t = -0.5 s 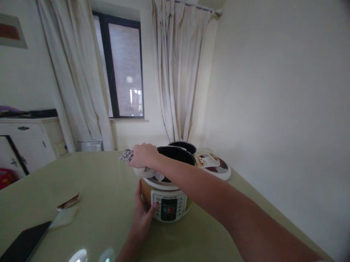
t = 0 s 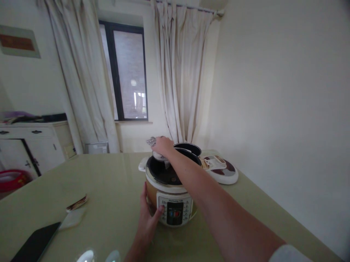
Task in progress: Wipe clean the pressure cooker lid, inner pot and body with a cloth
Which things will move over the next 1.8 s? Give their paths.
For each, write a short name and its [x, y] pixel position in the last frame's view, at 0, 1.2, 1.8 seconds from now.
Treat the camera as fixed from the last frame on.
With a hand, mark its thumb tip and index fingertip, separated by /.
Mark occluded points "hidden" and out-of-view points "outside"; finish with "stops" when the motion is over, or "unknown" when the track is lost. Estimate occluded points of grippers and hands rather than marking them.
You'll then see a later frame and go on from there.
grey patterned cloth: [157, 150] [152, 171] [150, 150]
right hand: [153, 146]/[156, 142] [149, 181]/[152, 169] [147, 150]/[149, 144]

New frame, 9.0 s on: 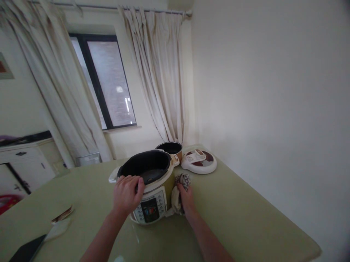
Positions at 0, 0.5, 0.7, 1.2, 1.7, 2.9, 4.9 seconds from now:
gold and white pressure cooker body: [146, 187] [142, 196] [141, 198] [139, 198] [142, 200] [136, 202] [144, 193]
grey patterned cloth: [180, 192] [181, 191] [182, 195] [180, 177] [182, 187] [170, 197] [181, 178]
left hand: [142, 179]/[140, 190] [147, 183]/[145, 195] [149, 185]/[147, 196] [157, 183]/[154, 193] [142, 217]/[129, 201] [133, 188]/[128, 208] [150, 195]/[136, 197]
right hand: [178, 181]/[177, 182] [178, 179]/[176, 180] [177, 189]/[177, 190] [175, 176]/[174, 181] [177, 180]/[176, 181] [159, 220]/[162, 196] [179, 179]/[177, 168]

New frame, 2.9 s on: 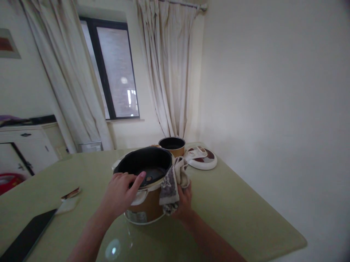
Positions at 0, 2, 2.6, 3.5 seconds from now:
gold and white pressure cooker body: [144, 186] [151, 179] stops
grey patterned cloth: [174, 185] [184, 169] [183, 172] [180, 187]
left hand: [143, 173]/[137, 190] [156, 181]/[142, 182] [167, 172]/[152, 179] [132, 168]/[136, 176]
right hand: [162, 204]/[167, 183] [183, 170]/[181, 160] [180, 168]/[177, 163] [178, 176]/[177, 173]

